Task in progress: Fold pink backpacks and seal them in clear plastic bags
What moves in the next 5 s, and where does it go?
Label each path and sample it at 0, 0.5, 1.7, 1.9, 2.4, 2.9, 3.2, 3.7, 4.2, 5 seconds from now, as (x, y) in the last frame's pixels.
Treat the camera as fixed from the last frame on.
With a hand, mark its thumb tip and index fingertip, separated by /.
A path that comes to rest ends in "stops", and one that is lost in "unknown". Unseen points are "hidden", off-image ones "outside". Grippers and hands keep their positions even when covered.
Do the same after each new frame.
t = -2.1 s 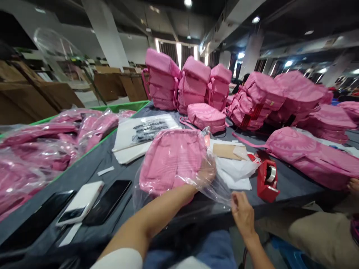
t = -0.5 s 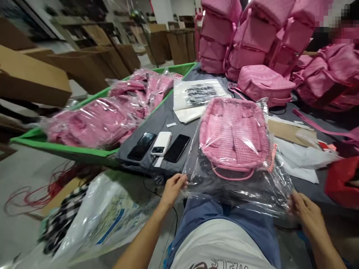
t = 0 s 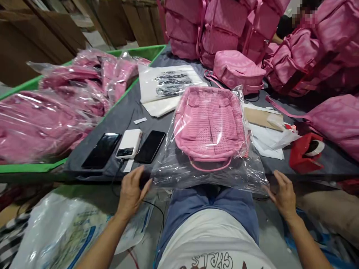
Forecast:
clear plastic bag: (209, 140) (210, 135) (213, 131) (212, 131) (207, 128) (209, 128) (212, 131) (210, 128) (210, 128) (207, 131)
left hand: (151, 178)/(150, 171) (151, 167)/(157, 169) (199, 152)/(195, 158) (201, 151)/(194, 159) (200, 155)/(194, 158) (201, 154)/(192, 159) (201, 153)/(193, 160) (200, 152)/(195, 158) (201, 152)/(195, 158) (183, 151)/(183, 152)
right hand: (264, 183)/(270, 176) (277, 167)/(268, 169) (270, 155)/(263, 159) (265, 153)/(260, 159) (324, 159)/(320, 167) (320, 165)/(322, 174) (287, 152)/(288, 163) (219, 157)/(224, 153) (218, 164)/(224, 157) (285, 150)/(285, 157)

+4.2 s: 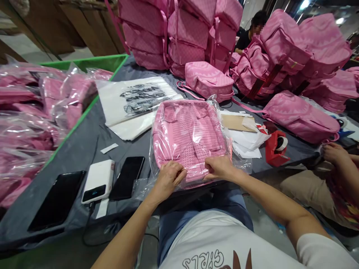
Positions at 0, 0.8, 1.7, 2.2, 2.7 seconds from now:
left hand: (186, 170)/(182, 177) (168, 174)/(168, 174) (167, 174)/(166, 176) (169, 171)/(170, 173) (170, 171)/(170, 174)
right hand: (206, 178)/(210, 169) (259, 152)/(260, 157) (281, 160)/(285, 170) (177, 179)/(187, 175) (177, 170)/(176, 164)

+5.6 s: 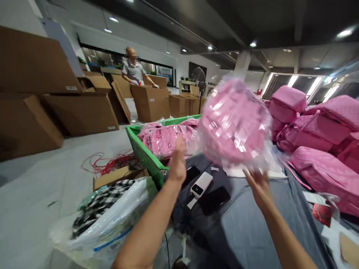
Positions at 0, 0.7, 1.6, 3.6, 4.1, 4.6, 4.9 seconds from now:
pink camouflage backpack: (325, 176) (325, 176) (328, 175) outside (285, 256) (287, 248) (290, 249)
left hand: (194, 153)/(196, 146) (268, 257)/(270, 261) (274, 229)/(281, 219) (261, 173)/(259, 174) (247, 168)/(243, 170) (239, 168)/(240, 174) (262, 161)/(255, 161)

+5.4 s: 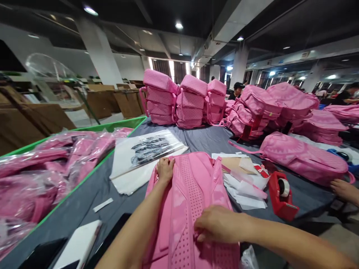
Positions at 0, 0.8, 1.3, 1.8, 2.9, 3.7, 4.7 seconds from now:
pink camouflage backpack: (188, 209) (184, 192) (185, 206) (186, 213) (190, 210) (198, 228) (195, 222)
right hand: (197, 240)/(199, 237) (203, 169)/(203, 165) (218, 148)/(223, 153) (194, 152)/(197, 147) (187, 164)/(187, 158) (189, 171)/(194, 166) (197, 169)/(196, 163)

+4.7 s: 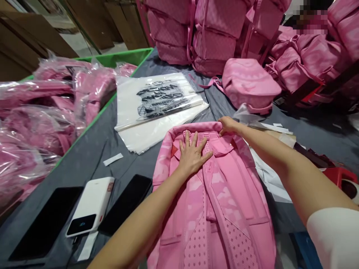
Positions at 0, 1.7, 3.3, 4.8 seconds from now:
pink camouflage backpack: (212, 196) (206, 183) (207, 204) (213, 167)
left hand: (211, 152)/(207, 137) (220, 210)/(217, 208) (207, 157)/(201, 143) (211, 163)/(210, 146)
right hand: (218, 138)/(218, 128) (202, 258)/(200, 249) (222, 140)/(222, 124) (160, 98)/(161, 104)

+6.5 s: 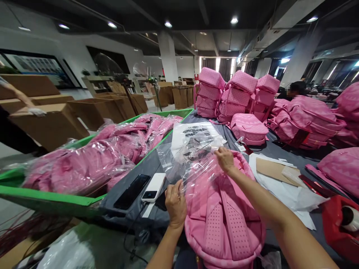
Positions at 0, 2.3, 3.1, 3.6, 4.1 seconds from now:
pink camouflage backpack: (224, 209) hidden hidden (221, 170) (221, 170)
clear plastic bag: (192, 158) hidden hidden (219, 187) (219, 185)
small translucent white wrapper: (271, 261) (271, 261) (271, 261) (271, 261) (254, 247)

